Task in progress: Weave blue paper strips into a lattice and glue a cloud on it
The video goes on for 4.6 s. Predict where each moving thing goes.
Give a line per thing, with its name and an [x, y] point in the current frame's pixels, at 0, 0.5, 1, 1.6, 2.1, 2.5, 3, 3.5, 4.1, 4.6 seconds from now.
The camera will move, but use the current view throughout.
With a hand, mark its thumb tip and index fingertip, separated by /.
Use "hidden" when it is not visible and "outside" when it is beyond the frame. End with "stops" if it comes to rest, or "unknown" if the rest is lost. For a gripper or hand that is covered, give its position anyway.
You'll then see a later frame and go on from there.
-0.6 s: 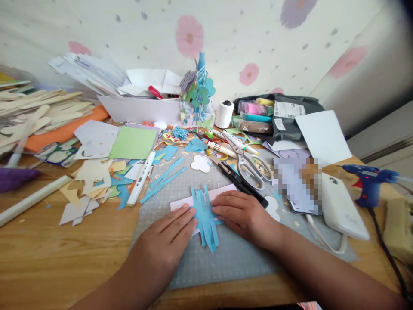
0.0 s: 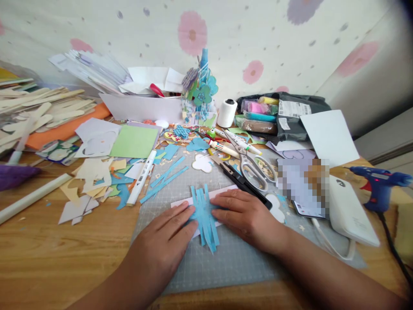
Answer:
white paper backing sheet: [215, 195] [214, 194] [215, 195] [216, 196] [218, 198] [217, 200] [217, 219] [196, 230] [217, 222] [232, 213]
left hand: [187, 232]/[197, 225] [186, 230]/[195, 224] [185, 232]/[197, 221] [190, 235]/[202, 224] [183, 232]/[199, 223] [201, 273]/[211, 217] [201, 305]/[212, 221] [191, 306]/[209, 235] outside/[216, 235] [196, 285]/[206, 222]
right hand: [219, 220]/[213, 216] [218, 218]/[212, 217] [217, 220]/[209, 216] [217, 223]/[208, 221] [228, 216]/[215, 217] [226, 238]/[213, 211] [223, 239]/[209, 216] [232, 252]/[212, 229] [233, 243]/[212, 219] [191, 178]/[186, 179]

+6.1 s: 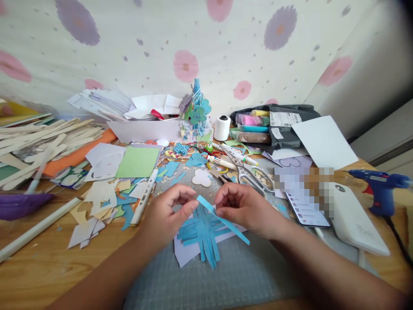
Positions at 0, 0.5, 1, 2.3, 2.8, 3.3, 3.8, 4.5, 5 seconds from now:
woven blue paper lattice: [205, 230] [205, 230] [205, 230] [212, 226] [212, 227] stops
blue paper strip: [223, 220] [214, 218] [222, 237] [230, 221] [231, 220] [234, 216] [234, 217] [235, 222] [231, 224]
left hand: [197, 201]/[198, 198] [198, 201]/[195, 213] [208, 212]/[210, 213] [204, 243]/[211, 230] [202, 246]/[213, 227] [203, 250]/[214, 224] stops
right hand: [213, 216]/[218, 207] [210, 216]/[209, 212] [210, 220]/[211, 206] [230, 202]/[225, 194] [229, 198]/[221, 192] [226, 195]/[213, 194] [222, 197]/[210, 198] [224, 198]/[213, 197] [226, 197]/[216, 197]

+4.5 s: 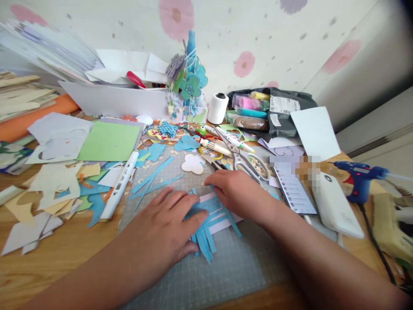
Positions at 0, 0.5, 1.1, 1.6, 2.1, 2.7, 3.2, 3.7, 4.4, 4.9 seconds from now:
blue paper strip: [229, 214] [225, 215] [223, 217] [225, 213] [228, 212] [227, 216] [213, 222] [209, 225] hidden hidden
left hand: [194, 243]/[206, 219] [194, 243]/[206, 219] [195, 246]/[203, 217] [193, 239]/[203, 219] [193, 240]/[204, 221] [190, 229]/[206, 219] [190, 232]/[203, 215] [195, 232]/[203, 216] [174, 303]/[209, 235] [172, 303]/[212, 234]
right hand: [218, 187]/[205, 186] [220, 186]/[208, 186] [217, 188]/[204, 187] [215, 188]/[202, 191] [209, 194]/[199, 201] [210, 195]/[201, 202] [212, 193]/[203, 191] [207, 193]/[198, 188] [215, 229]/[203, 199] [210, 232]/[199, 200]

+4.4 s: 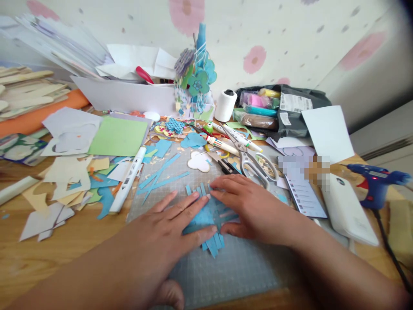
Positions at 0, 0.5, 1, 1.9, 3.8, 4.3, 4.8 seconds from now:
white paper backing sheet: [223, 216] hidden hidden [187, 246] [184, 250] [190, 239] [194, 242]
left hand: [179, 298]/[214, 233] [177, 297]/[217, 232] [178, 289]/[215, 232] [189, 241]/[207, 216] [166, 241]/[198, 246] [173, 208]/[187, 212] [163, 284]/[200, 235]
right hand: [220, 227]/[209, 197] [216, 230]/[205, 197] [215, 234]/[204, 198] [218, 233]/[205, 194] [205, 242]/[198, 214] [226, 195]/[220, 189] [212, 229]/[198, 211]

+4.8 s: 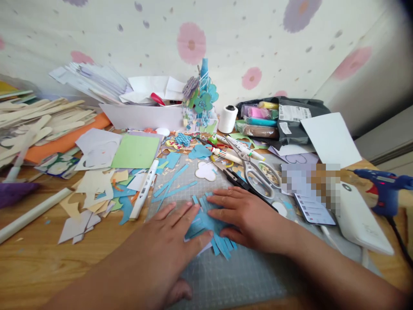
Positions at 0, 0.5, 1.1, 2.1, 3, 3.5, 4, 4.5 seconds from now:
woven blue paper lattice: [208, 223] [206, 222] [214, 221] [216, 222] [217, 222] [209, 229] [208, 229] [215, 230]
white paper backing sheet: [205, 246] [219, 238] [235, 229] [233, 230] [199, 248] [196, 242] stops
blue paper strip: [177, 190] [177, 190] [177, 190] [177, 190] [177, 190] [177, 190] [174, 187] [170, 179]
left hand: [179, 285]/[210, 240] [179, 292]/[212, 242] [182, 292]/[217, 240] [207, 233]/[201, 233] [205, 227]/[206, 233] [160, 182]/[161, 184] [162, 191]/[162, 186] [161, 190]/[165, 187]
right hand: [220, 234]/[208, 217] [219, 232]/[206, 217] [233, 224]/[218, 206] [228, 220]/[221, 214] [229, 221]/[221, 214] [214, 231]/[207, 223] [222, 214]/[213, 209] [236, 192]/[229, 193]

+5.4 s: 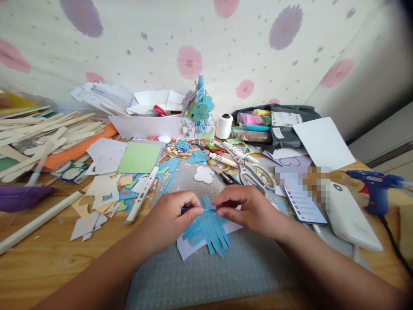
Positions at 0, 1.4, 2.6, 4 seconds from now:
woven blue paper lattice: [210, 225] [212, 223] [192, 184] [196, 209]
blue paper strip: [208, 208] [217, 195] [191, 186] [201, 190]
left hand: [202, 208]/[199, 217] [199, 211]/[196, 205] [175, 187]/[185, 180] [190, 199]/[190, 205]
right hand: [219, 210]/[214, 209] [240, 202]/[229, 196] [209, 193]/[213, 197] [229, 186]/[226, 192]

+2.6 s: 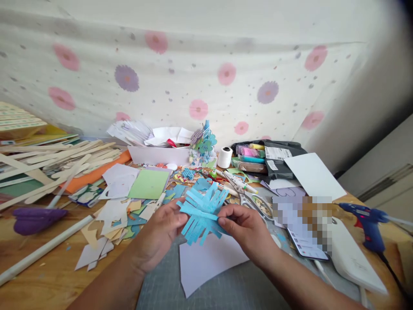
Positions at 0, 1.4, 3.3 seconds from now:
woven blue paper lattice: [203, 211] [204, 235] [203, 223]
blue paper strip: [200, 213] [209, 217] [207, 211]
left hand: [190, 213]/[196, 206] [199, 225]/[198, 232] [197, 221]/[194, 234]
right hand: [216, 220]/[219, 224] [233, 214]/[231, 220] [232, 215]/[226, 214]

